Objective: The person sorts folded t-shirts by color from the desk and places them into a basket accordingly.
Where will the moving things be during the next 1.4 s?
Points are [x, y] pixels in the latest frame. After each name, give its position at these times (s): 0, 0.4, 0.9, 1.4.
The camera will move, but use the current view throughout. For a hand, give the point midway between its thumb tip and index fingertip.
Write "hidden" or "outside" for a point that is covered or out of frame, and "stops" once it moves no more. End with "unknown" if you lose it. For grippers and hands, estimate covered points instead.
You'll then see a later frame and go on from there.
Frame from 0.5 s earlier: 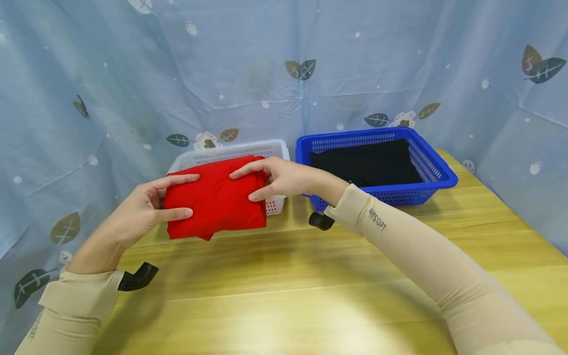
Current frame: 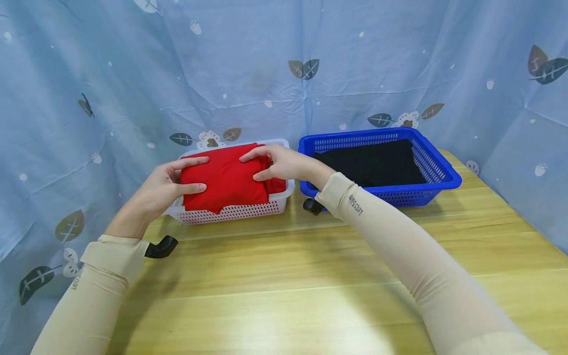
left hand: [203, 170] [209, 168] [218, 171] [219, 182]
right hand: [244, 170] [247, 170] [253, 171] [252, 181]

